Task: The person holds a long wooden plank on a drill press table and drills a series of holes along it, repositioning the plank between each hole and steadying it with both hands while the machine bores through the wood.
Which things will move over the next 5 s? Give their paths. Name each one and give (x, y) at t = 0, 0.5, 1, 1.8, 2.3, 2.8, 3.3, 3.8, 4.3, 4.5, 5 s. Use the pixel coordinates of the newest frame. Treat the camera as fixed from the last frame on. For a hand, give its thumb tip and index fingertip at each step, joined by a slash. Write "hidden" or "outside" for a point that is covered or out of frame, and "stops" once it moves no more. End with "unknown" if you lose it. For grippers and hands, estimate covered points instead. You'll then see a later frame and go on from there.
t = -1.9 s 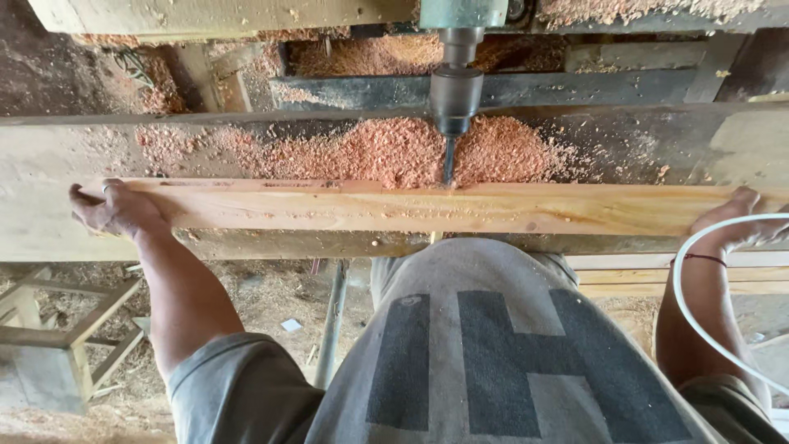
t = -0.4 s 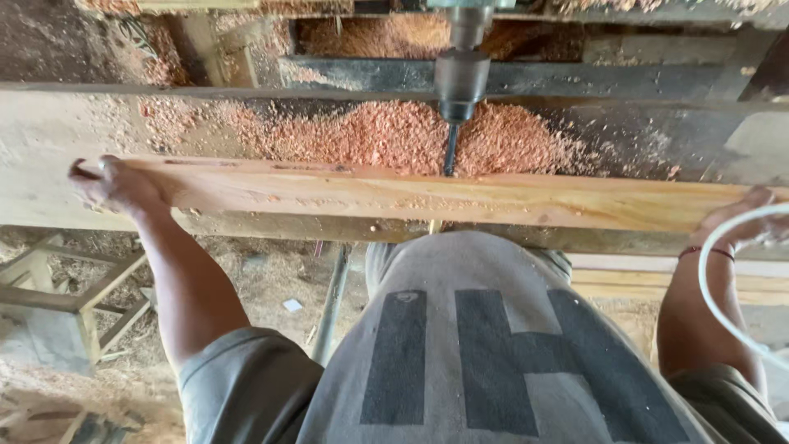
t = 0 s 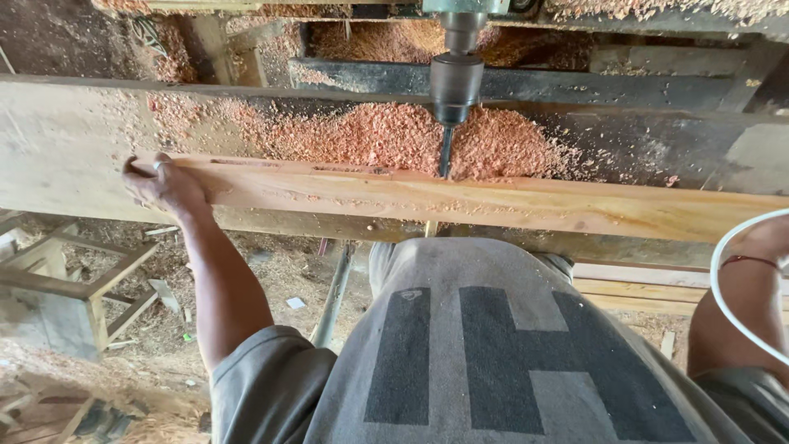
long slotted wooden plank: (475, 201) (478, 202) (466, 195) (435, 195) (476, 195) (427, 191) (442, 194) (471, 193) (410, 188) (417, 204) (406, 223)
left hand: (157, 158)/(129, 162) (165, 157)/(137, 156) (142, 153)/(129, 147) (101, 150)/(82, 147) (165, 152)/(144, 148) (78, 126)/(63, 116) (102, 141)/(92, 135) (155, 145)/(139, 137) (76, 140)/(67, 134) (98, 165)/(89, 160) (139, 180)/(99, 166)

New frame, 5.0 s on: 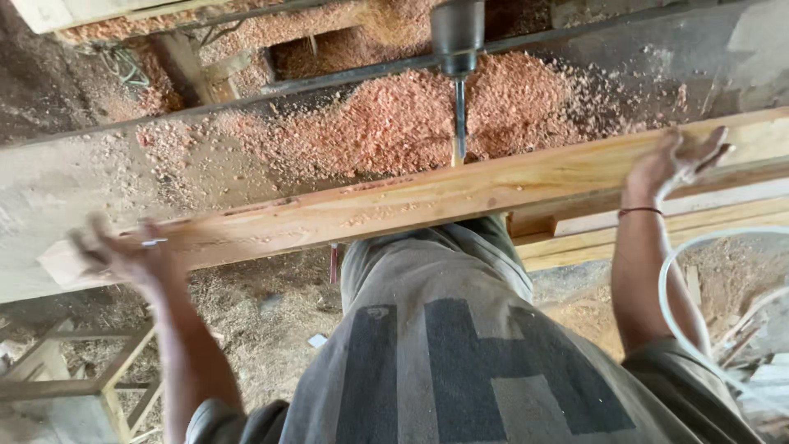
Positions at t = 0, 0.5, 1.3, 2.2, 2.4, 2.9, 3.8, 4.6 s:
long slotted wooden plank: (444, 195) (447, 197) (469, 208) (491, 180) (492, 176) (493, 170) (492, 167) (492, 162)
left hand: (143, 224)/(95, 217) (303, 232)/(261, 205) (320, 251)/(294, 224) (385, 193)/(365, 186) (386, 192)/(366, 184) (384, 190)/(365, 180) (334, 187)/(337, 187) (330, 176)/(333, 183)
right hand: (680, 126)/(728, 116) (563, 184)/(588, 144) (569, 211)/(596, 173) (587, 170)/(615, 149) (588, 173)/(620, 145) (592, 161)/(623, 137) (593, 161)/(623, 135) (591, 152)/(621, 122)

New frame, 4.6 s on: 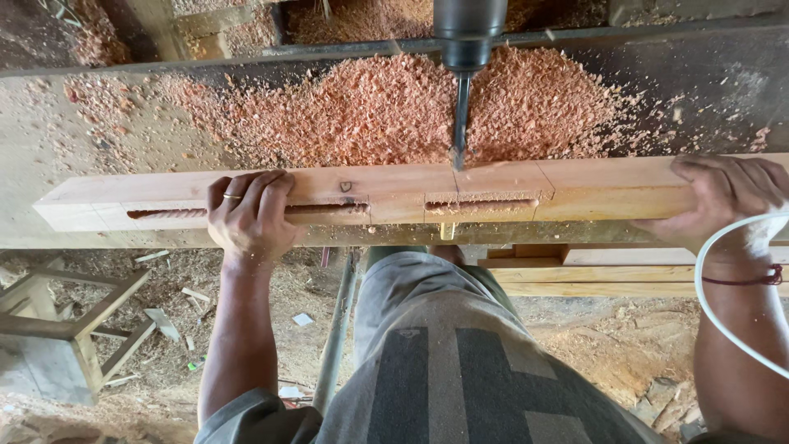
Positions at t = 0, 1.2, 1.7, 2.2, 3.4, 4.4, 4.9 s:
left hand: (282, 175)/(286, 185) (293, 211)/(286, 201) (303, 201)/(280, 197) (296, 193)/(276, 192) (300, 179)/(272, 180) (317, 207)/(270, 194) (297, 196)/(267, 190)
right hand: (629, 200)/(681, 171) (625, 215)/(665, 188) (635, 204)/(667, 188) (634, 196)/(667, 180) (627, 194)/(676, 174) (640, 196)/(665, 183) (632, 193)/(664, 181)

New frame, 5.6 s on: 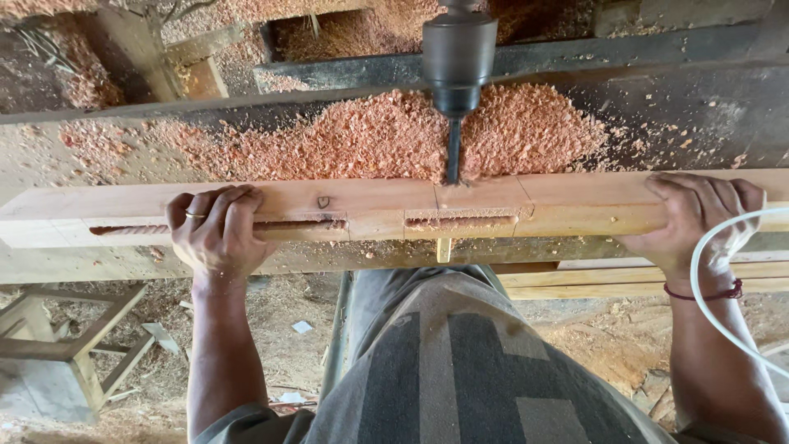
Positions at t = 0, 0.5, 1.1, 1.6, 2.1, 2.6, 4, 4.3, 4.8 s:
long slotted wooden plank: (472, 207) (469, 233) (465, 231) (463, 229) (463, 225) (465, 211) (455, 233) (455, 228) (457, 213)
left hand: (291, 203)/(251, 205) (280, 231)/(265, 233) (300, 237)/(261, 235) (282, 225)/(258, 236) (294, 228)/(255, 225) (250, 194)/(246, 208) (284, 233)/(252, 236) (268, 224)/(247, 231) (251, 197)/(240, 210)
right hand: (619, 206)/(657, 192) (633, 225)/(646, 223) (624, 219)/(640, 217) (613, 218)/(640, 215) (612, 219)/(642, 210) (613, 210)/(648, 199) (626, 217)/(632, 218) (608, 215)/(630, 212) (618, 211)/(638, 204)

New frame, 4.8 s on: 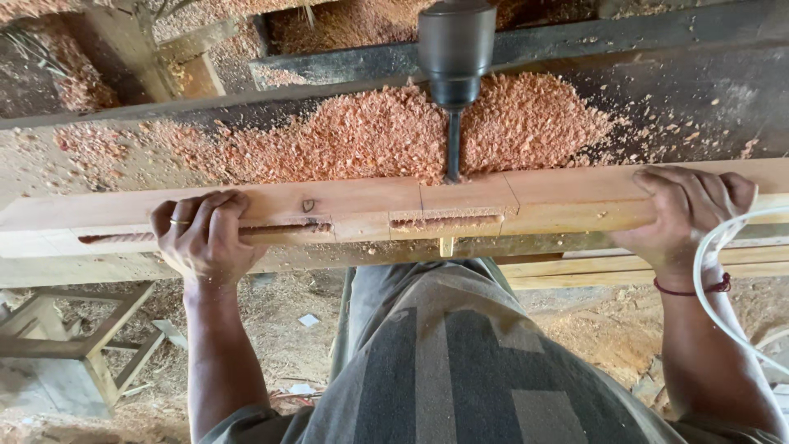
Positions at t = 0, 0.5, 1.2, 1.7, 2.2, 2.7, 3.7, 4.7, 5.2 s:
long slotted wooden plank: (459, 207) (457, 219) (451, 228) (450, 226) (449, 223) (449, 212) (443, 229) (438, 224) (439, 214)
left hand: (250, 196)/(239, 210) (274, 214)/(244, 224) (269, 231)/(249, 237) (287, 233)/(247, 239) (244, 216)/(242, 232) (254, 208)/(236, 217) (263, 232)/(240, 235) (253, 224)/(232, 232) (243, 209)/(227, 222)
right hand: (624, 200)/(645, 193) (601, 214)/(641, 199) (612, 212)/(629, 206) (617, 205)/(629, 204) (604, 206)/(630, 202) (600, 201)/(633, 191) (614, 206)/(620, 209) (597, 205)/(619, 203) (610, 198)/(622, 193)

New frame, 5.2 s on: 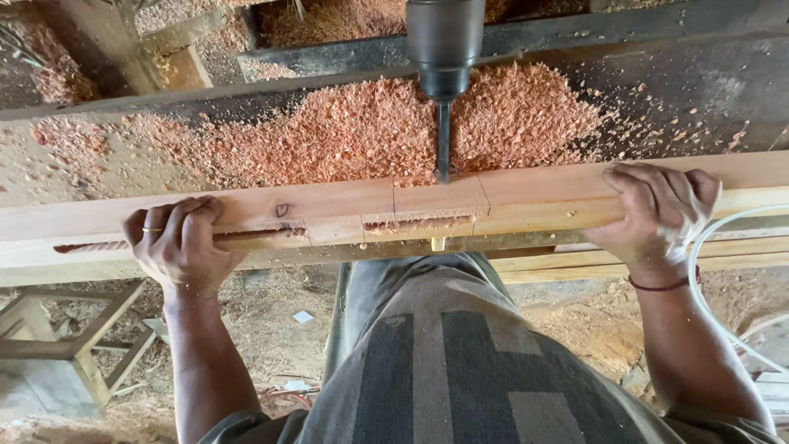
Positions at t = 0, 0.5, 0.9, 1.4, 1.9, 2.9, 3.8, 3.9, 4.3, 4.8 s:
long slotted wooden plank: (430, 208) (429, 197) (430, 229) (426, 223) (422, 221) (422, 198) (418, 227) (418, 226) (415, 222) (413, 220)
left hand: (231, 204)/(215, 218) (246, 200)/(203, 201) (240, 230)/(228, 236) (259, 234)/(220, 236) (246, 226)/(219, 234) (203, 190)/(198, 202) (237, 232)/(217, 240) (235, 231)/(215, 238) (245, 229)/(211, 237) (243, 229)/(205, 234)
right hand: (602, 191)/(613, 186) (604, 179)/(617, 175) (596, 209)/(604, 205) (584, 202)/(602, 200) (587, 198)/(601, 197) (594, 181)/(609, 174) (580, 204)/(589, 203) (578, 204)/(589, 203) (576, 200)/(592, 197) (576, 196)/(591, 193)

